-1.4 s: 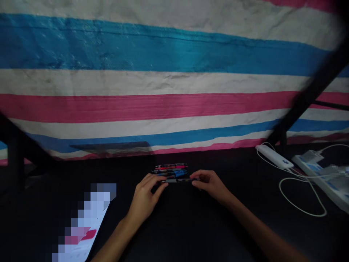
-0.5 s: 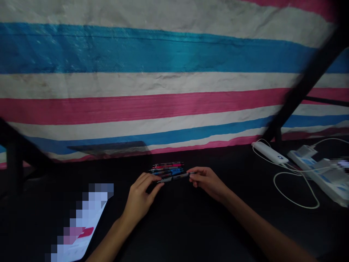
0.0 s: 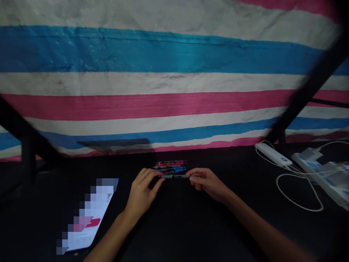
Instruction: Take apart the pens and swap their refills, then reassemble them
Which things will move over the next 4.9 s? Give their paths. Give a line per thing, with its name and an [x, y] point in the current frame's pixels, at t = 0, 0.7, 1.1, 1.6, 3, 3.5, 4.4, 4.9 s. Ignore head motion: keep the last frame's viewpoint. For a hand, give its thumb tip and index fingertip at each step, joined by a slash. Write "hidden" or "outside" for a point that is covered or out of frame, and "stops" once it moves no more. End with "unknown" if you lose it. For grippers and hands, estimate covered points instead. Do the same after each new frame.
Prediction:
black pen with grey grip: [176, 176] [172, 194] [171, 194] [170, 191] [178, 177] [180, 176] stops
left hand: [163, 180]/[163, 177] [168, 183]/[161, 192] [166, 181]/[160, 192] [164, 180]/[158, 190] [161, 176]/[165, 184] [165, 177]/[164, 186] [165, 178]/[164, 175] [165, 178]/[165, 175]
right hand: [190, 180]/[187, 178] [184, 195]/[183, 206] [180, 195]/[180, 205] [179, 198]/[181, 206] [192, 181]/[188, 178] [193, 179]/[188, 174] [195, 173]/[192, 167] [196, 168]/[194, 177]

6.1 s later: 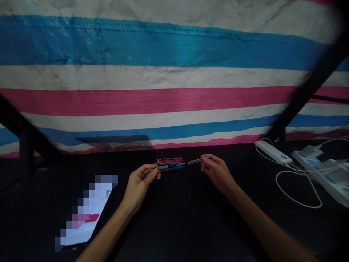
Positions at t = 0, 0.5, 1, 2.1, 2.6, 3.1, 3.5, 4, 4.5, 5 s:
black pen with grey grip: [180, 164] [180, 164] [180, 168] [179, 173] [180, 175] [179, 172] [179, 172] [178, 175] [176, 185] [177, 182]
left hand: [159, 172]/[159, 167] [160, 171]/[159, 167] [165, 175]/[164, 172] [165, 176]/[165, 172] [166, 177]/[166, 173] [165, 175]/[165, 172] [165, 175]/[164, 173] [164, 175]/[165, 177] [168, 182]/[167, 195] [168, 183]/[172, 183]
right hand: [204, 158]/[202, 157] [205, 156]/[203, 157] [196, 165]/[194, 164] [193, 171]/[191, 167] [195, 166]/[193, 178] [190, 176]/[189, 168] [190, 179]/[188, 168] [189, 180]/[186, 173] [187, 191]/[182, 183] [187, 179]/[192, 193]

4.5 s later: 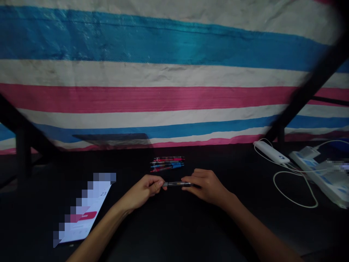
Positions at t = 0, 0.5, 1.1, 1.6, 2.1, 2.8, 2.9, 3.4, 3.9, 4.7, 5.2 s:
black pen with grey grip: [174, 184] [175, 180] [178, 180] [185, 174] [202, 179] [214, 182] [215, 182] [213, 182] [213, 177] [212, 177] [213, 179]
red pen with blue grip: [168, 167] [168, 167] [168, 167] [168, 167] [168, 167] [168, 167] [168, 167] [168, 167] [169, 167] [170, 174] [169, 178]
left hand: [166, 181]/[165, 193] [167, 181]/[171, 181] [169, 183]/[173, 182] [173, 184]/[179, 177] [177, 191]/[181, 184] [172, 185]/[174, 186] [171, 185]/[174, 186] [171, 185]/[174, 186] [164, 179]/[168, 170] [162, 180]/[168, 178] [162, 184]/[166, 182]
right hand: [185, 190]/[180, 181] [186, 178]/[191, 192] [188, 176]/[195, 191] [192, 165]/[190, 167] [203, 155]/[200, 161] [214, 155]/[216, 167] [214, 155]/[217, 166] [214, 154]/[215, 166] [206, 159]/[205, 154] [204, 173]/[207, 170] [205, 173]/[208, 168]

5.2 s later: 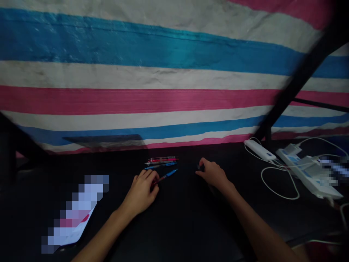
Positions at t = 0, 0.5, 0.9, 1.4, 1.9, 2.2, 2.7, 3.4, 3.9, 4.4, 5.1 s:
red pen with blue grip: [163, 178] [162, 176] [169, 178] [162, 177] [165, 171] [169, 170] [167, 181] [160, 187] [160, 186] [164, 175] [171, 176]
left hand: [156, 184]/[160, 182] [159, 179]/[163, 179] [168, 181]/[170, 181] [167, 183]/[165, 173] [159, 176]/[159, 168] [158, 175]/[158, 170] [156, 183]/[158, 182] [159, 178]/[152, 187] [158, 180]/[152, 187] [159, 177]/[157, 170] [156, 178]/[156, 190]
right hand: [198, 172]/[201, 167] [198, 168]/[201, 166] [172, 189]/[174, 191] [172, 184]/[172, 195] [180, 175]/[181, 173] [184, 172]/[185, 169] [175, 187]/[174, 189] [171, 183]/[176, 201] [173, 189]/[171, 194] [178, 175]/[179, 184] [187, 171]/[187, 180]

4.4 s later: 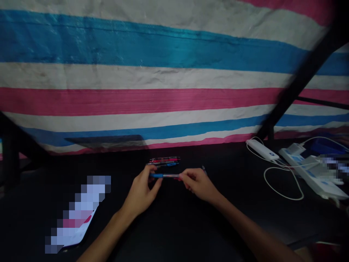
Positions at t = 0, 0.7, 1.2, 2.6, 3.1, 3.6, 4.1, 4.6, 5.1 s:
red pen with blue grip: [166, 175] [173, 177] [172, 173] [169, 172] [171, 171] [172, 164] [172, 165] [173, 174] [172, 171]
left hand: [160, 178]/[158, 170] [158, 179]/[158, 190] [160, 177]/[158, 174] [159, 176]/[156, 174] [160, 176]/[156, 174] [153, 171]/[151, 167] [155, 172]/[153, 169] [163, 179]/[160, 176] [161, 177]/[158, 175]
right hand: [180, 175]/[181, 184] [189, 171]/[189, 181] [187, 171]/[186, 176] [185, 170]/[184, 169] [187, 170]/[185, 167] [197, 159]/[196, 157] [194, 161]/[193, 159] [187, 167]/[188, 176] [186, 173]/[185, 172]

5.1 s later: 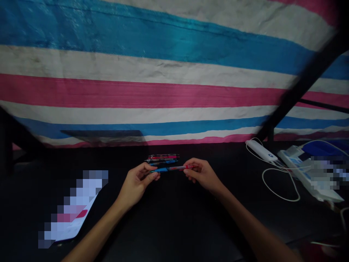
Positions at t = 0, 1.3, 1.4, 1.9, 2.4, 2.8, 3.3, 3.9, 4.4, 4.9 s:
red pen with blue grip: [171, 169] [170, 171] [169, 170] [170, 170] [172, 174] [174, 173] [175, 171] [175, 171] [178, 170] [203, 175]
left hand: [159, 174]/[157, 172] [159, 174]/[157, 171] [160, 174]/[157, 171] [160, 175]/[158, 172] [159, 178]/[159, 177] [162, 174]/[161, 193] [163, 177]/[156, 190] [162, 176]/[155, 189] [167, 177]/[168, 191] [169, 183]/[168, 188]
right hand: [185, 170]/[184, 169] [184, 169]/[186, 179] [184, 169]/[183, 174] [183, 170]/[182, 170] [186, 168]/[190, 177] [188, 166]/[184, 165] [187, 165]/[187, 171] [188, 164]/[189, 173] [191, 160]/[185, 162] [216, 148]/[209, 162]

